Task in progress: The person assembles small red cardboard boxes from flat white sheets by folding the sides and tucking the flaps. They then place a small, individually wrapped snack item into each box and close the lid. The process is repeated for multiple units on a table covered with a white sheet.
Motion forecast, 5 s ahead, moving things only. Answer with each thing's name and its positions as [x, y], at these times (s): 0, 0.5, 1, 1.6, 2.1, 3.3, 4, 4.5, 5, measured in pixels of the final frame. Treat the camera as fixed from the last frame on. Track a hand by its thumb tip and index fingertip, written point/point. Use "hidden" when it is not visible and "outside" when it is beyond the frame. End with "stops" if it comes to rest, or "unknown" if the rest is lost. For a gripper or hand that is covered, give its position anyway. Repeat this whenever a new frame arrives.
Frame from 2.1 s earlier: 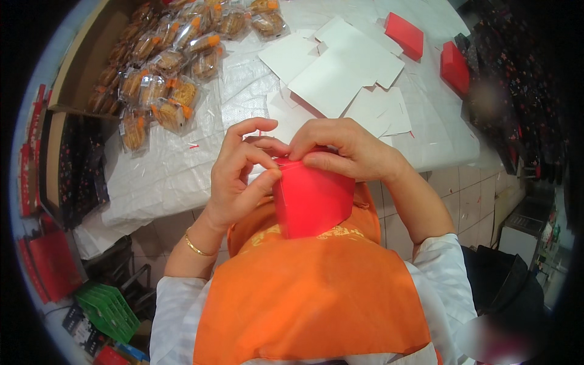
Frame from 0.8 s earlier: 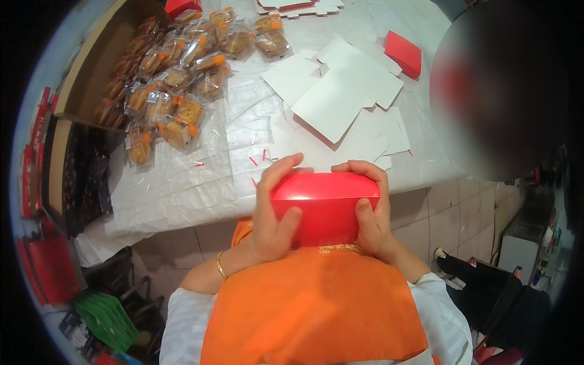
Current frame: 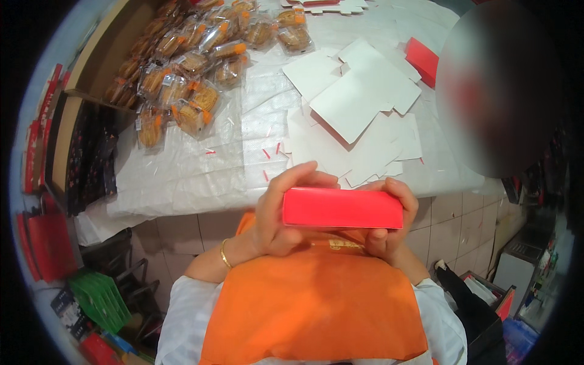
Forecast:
small red cardboard box: [342, 211] [323, 191] [354, 182] [440, 104] [427, 62] [447, 69] stops
flat white and red box blank: [367, 89] [367, 89] [367, 89] [367, 89] [367, 89] [362, 90] [327, 122] [330, 120] [331, 116]
left hand: [301, 243]/[307, 163] [289, 160]/[292, 145] [315, 146]/[323, 139] [368, 98]/[367, 93] [304, 117]/[308, 103] [321, 120]/[336, 112] [310, 206]/[315, 151] [305, 189]/[306, 184] [311, 180]/[307, 175]
right hand: [367, 237]/[386, 181] [351, 180]/[361, 149] [361, 180]/[378, 142] [453, 112]/[452, 104] [433, 65]/[444, 56] [381, 122]/[371, 98] [357, 176]/[341, 141] [328, 202]/[331, 189] [332, 183]/[340, 181]

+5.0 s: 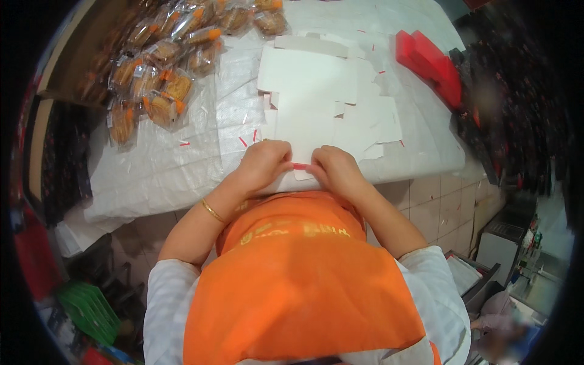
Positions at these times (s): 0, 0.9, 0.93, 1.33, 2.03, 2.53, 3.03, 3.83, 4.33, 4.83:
flat white and red box blank: [308, 101] [296, 102] [295, 100] [279, 98] [278, 79] [291, 114] [289, 117] [291, 118] [298, 128] [315, 120]
left hand: [290, 168]/[285, 163] [260, 136]/[270, 130] [261, 135]/[270, 128] [273, 127]/[267, 120] [275, 114]/[261, 93] [267, 140]/[279, 134] [273, 152]/[275, 142] [235, 133]/[231, 117] [235, 121]/[248, 100] [269, 150]/[273, 144]
right hand: [312, 170]/[320, 167] [342, 156]/[319, 127] [339, 148]/[318, 123] [310, 120]/[313, 111] [302, 109]/[306, 97] [320, 143]/[312, 137] [317, 146]/[309, 136] [327, 146]/[320, 140] [338, 145]/[332, 137] [346, 132]/[343, 114]

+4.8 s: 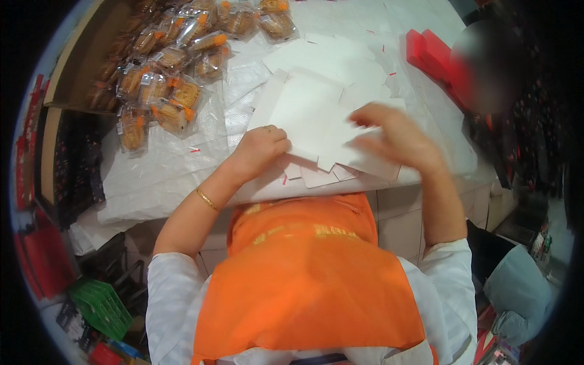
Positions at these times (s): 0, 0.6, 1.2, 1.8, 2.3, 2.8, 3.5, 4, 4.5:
flat white and red box blank: [328, 123] [328, 113] [328, 113] [330, 125] [341, 123] [325, 114] [304, 100] [288, 137] [274, 130]
left hand: [281, 153]/[285, 148] [286, 142]/[282, 129] [284, 143]/[285, 138] [289, 167]/[285, 162] [287, 163]/[286, 158] [257, 107]/[260, 103] [229, 87]/[224, 79] [227, 66]/[235, 58] [283, 172]/[290, 158]
right hand: [358, 137]/[356, 119] [318, 146]/[326, 138] [316, 149]/[316, 142] [315, 169]/[320, 165] [312, 166]/[317, 163] [369, 96]/[348, 79] [349, 109]/[328, 86] [341, 151]/[337, 143] [317, 162]/[310, 153]

